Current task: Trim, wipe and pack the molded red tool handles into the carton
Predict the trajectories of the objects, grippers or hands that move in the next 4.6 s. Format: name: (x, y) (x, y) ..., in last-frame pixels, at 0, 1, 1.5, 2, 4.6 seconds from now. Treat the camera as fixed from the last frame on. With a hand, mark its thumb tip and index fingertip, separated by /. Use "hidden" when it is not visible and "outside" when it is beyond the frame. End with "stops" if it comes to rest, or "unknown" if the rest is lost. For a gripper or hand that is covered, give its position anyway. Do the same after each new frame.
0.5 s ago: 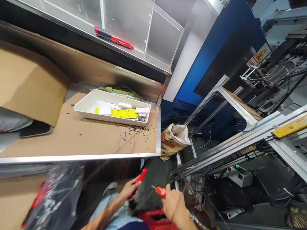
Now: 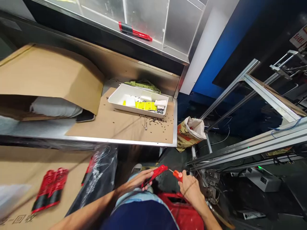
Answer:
red tool handle with black grip: (153, 176) (151, 172) (144, 177) (135, 183) (113, 204)
orange-handled trimming tool: (177, 175) (173, 181) (170, 177) (175, 166) (148, 155)
right hand: (182, 182)/(183, 174) (179, 188)/(178, 178) (175, 186)/(176, 177) (175, 169)/(175, 170) (145, 175)/(144, 177)

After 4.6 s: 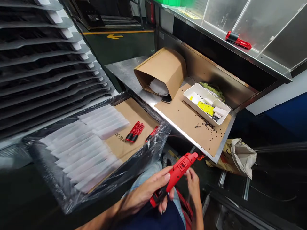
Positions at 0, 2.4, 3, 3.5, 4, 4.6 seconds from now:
left hand: (173, 174)/(179, 170) (168, 175)/(176, 170) (173, 176)/(180, 169) (175, 172)/(178, 170) (175, 173)/(179, 169) (167, 170)/(176, 181)
right hand: (188, 168)/(185, 168) (207, 154)/(194, 164) (205, 158)/(196, 166) (187, 159)/(190, 166) (189, 158)/(191, 166) (198, 156)/(190, 165)

